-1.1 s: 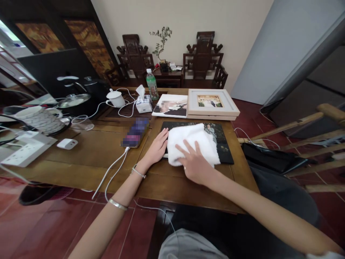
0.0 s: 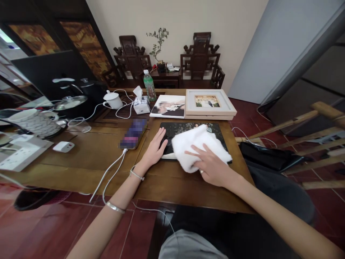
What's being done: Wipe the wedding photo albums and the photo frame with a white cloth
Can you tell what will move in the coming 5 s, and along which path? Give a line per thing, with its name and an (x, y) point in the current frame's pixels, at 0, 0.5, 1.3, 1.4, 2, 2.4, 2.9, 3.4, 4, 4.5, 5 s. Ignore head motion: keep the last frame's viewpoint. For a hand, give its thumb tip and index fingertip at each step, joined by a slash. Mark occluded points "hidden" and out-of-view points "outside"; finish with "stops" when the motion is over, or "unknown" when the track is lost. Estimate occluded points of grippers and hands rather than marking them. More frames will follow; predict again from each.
white cloth: (199, 147) (200, 129) (181, 120) (190, 121) (263, 123) (267, 124) (223, 145) (221, 145) (222, 155) (212, 126) (224, 159)
wedding photo plaque with white back and gold stand: (193, 140) (193, 140) (195, 137) (197, 136) (207, 133) (193, 137) (191, 144) stops
left hand: (169, 141)/(168, 129) (165, 138)/(169, 129) (148, 136)/(151, 125) (157, 135)/(161, 129) (170, 144)/(173, 141) (162, 138)/(164, 136) (163, 140)/(164, 138) (166, 144)/(159, 134) (167, 144)/(168, 135) stops
right hand: (205, 169)/(191, 170) (192, 137)/(183, 132) (175, 153)/(174, 155) unknown

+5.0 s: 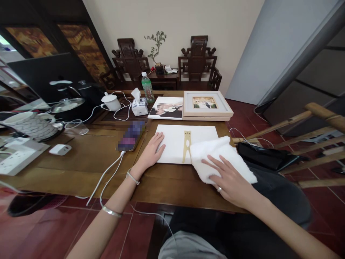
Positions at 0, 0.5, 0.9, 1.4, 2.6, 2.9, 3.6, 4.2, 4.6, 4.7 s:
white cloth: (221, 160) (210, 128) (220, 156) (212, 131) (216, 146) (219, 159) (196, 155) (190, 133) (193, 158) (192, 147)
right hand: (216, 179)/(208, 179) (200, 137)/(197, 135) (215, 174)/(206, 173) (211, 146)/(198, 143) (215, 164)/(202, 160) (222, 179)/(205, 177) (185, 174)/(178, 171) (185, 149)/(175, 144) (183, 184)/(175, 178) (183, 165)/(174, 160)

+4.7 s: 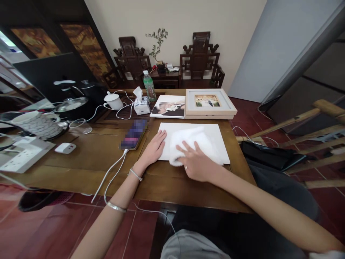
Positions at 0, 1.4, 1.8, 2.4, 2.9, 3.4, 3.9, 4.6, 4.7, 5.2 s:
white cloth: (195, 146) (178, 147) (192, 138) (192, 122) (226, 150) (211, 125) (223, 150) (200, 131) (200, 135) (197, 137)
left hand: (165, 142)/(168, 134) (158, 135)/(162, 126) (167, 142)/(169, 134) stops
right hand: (186, 164)/(177, 159) (172, 169)/(165, 167) (186, 152)/(177, 149) (187, 125)/(181, 127) (228, 164)/(215, 163) (213, 134)/(203, 134) (225, 165)/(213, 165) (195, 144)/(183, 136) (197, 153)/(183, 147) (193, 152)/(181, 147)

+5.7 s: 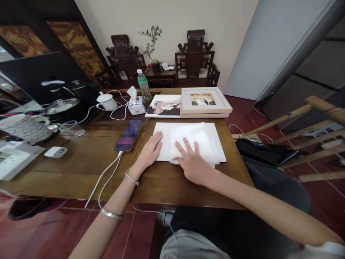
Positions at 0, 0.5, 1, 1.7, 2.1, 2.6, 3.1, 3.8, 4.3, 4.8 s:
white cloth: (194, 145) (190, 128) (193, 151) (183, 142) (186, 133) (174, 151) (176, 123) (221, 142) (211, 125) (220, 156)
left hand: (163, 143)/(165, 135) (162, 143)/(164, 134) (163, 143)/(164, 133) (161, 143)/(164, 134) (162, 143)/(164, 134) (153, 134)/(156, 128) (163, 141)/(165, 135) stops
right hand: (184, 164)/(176, 159) (185, 144)/(175, 139) (183, 172)/(176, 168) (174, 161)/(169, 157) (180, 148)/(171, 144) (168, 172)/(162, 170) (168, 132)/(163, 133) (224, 156)/(210, 155) (209, 137)/(199, 137) (223, 178)/(208, 176)

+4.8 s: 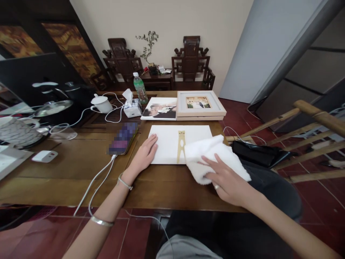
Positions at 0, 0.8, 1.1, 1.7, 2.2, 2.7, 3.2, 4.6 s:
white cloth: (214, 158) (207, 140) (216, 159) (203, 125) (207, 149) (189, 136) (186, 138) (179, 158)
right hand: (217, 180)/(203, 178) (206, 155)/(195, 152) (218, 178)/(205, 180) (201, 132)/(192, 133) (212, 164)/(199, 164) (183, 153)/(173, 149) (182, 155)/(170, 151) (166, 182)/(163, 175)

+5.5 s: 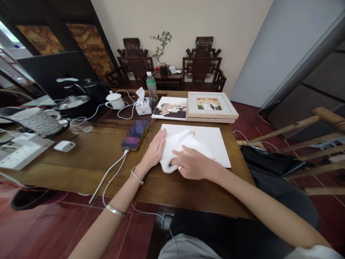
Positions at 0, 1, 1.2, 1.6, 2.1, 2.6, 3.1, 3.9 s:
white cloth: (183, 150) (197, 126) (215, 129) (226, 156) (213, 127) (222, 156) (215, 134) (206, 134)
right hand: (180, 164)/(172, 167) (191, 125)/(183, 123) (211, 131)/(203, 128) (225, 169)/(213, 168) (209, 132)/(200, 129) (221, 174)/(210, 173) (210, 145)/(201, 143) (197, 136)/(189, 135)

